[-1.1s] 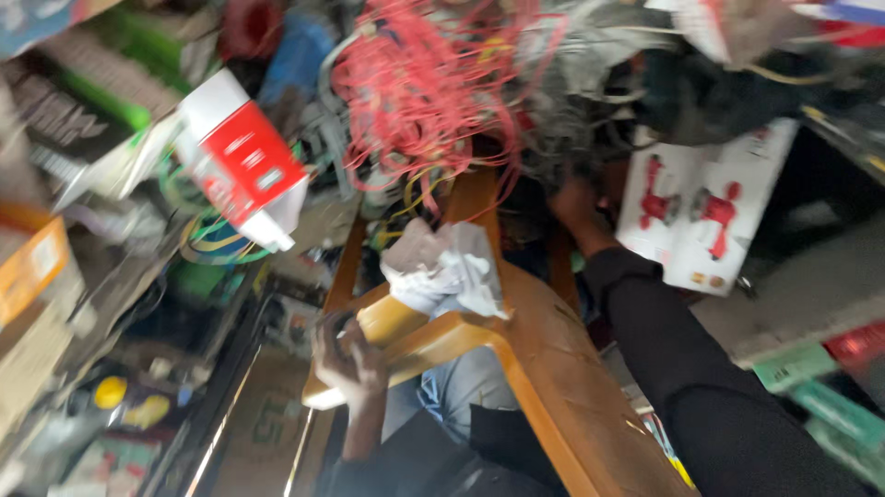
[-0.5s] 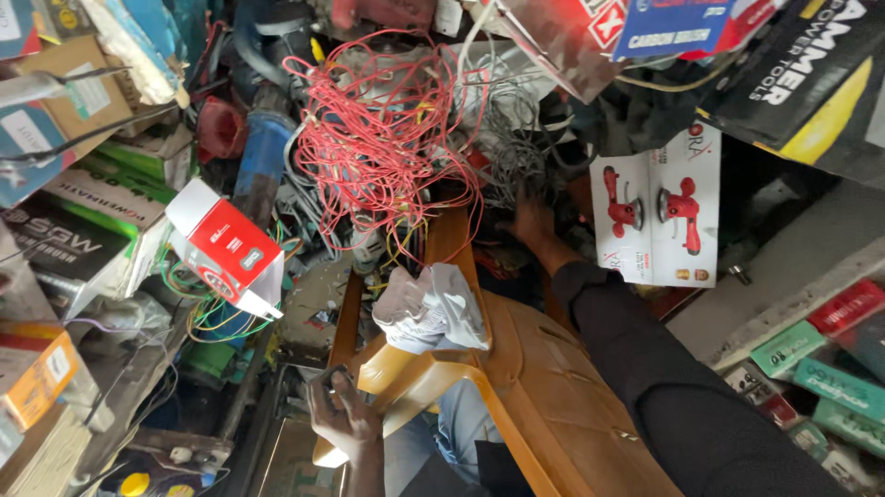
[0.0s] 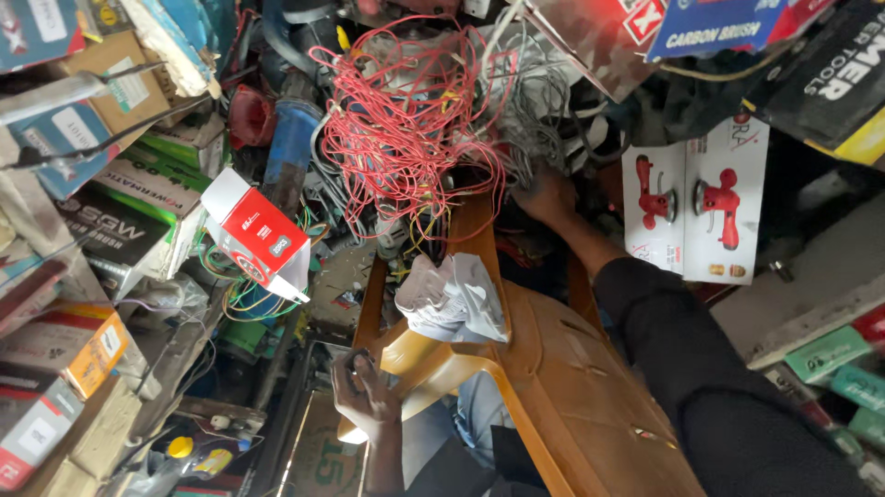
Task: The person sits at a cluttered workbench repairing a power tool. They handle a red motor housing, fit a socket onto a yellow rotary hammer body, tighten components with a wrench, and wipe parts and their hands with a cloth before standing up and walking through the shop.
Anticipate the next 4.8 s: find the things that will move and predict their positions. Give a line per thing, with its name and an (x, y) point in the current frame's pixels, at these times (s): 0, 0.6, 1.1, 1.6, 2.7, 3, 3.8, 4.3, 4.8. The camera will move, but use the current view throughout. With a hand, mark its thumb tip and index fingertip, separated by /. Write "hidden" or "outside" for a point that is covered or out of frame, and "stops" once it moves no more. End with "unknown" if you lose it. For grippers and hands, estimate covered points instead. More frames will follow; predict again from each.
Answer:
bundle of grey wires: (530, 138) (523, 97) (554, 84) (536, 105) hidden hidden hidden hidden hidden
small black tool part: (355, 370) (359, 365) (355, 364) (363, 364) (365, 320) (347, 409) (357, 435) (359, 386) (378, 412)
left hand: (359, 357)/(363, 355) (361, 359)/(363, 355) (363, 359)/(366, 354) (370, 358)/(371, 351) (367, 311)/(350, 300) (343, 411)/(326, 396) (344, 432)/(347, 428) (345, 381)/(347, 380) (361, 410)/(360, 409)
right hand: (505, 179)/(528, 143) (517, 74)/(531, 85) (537, 91)/(549, 50) (529, 176)/(552, 139) (420, 335)/(395, 321) (379, 406)/(346, 379) (362, 379)/(343, 339) (418, 309)/(423, 267) (362, 250)/(350, 215)

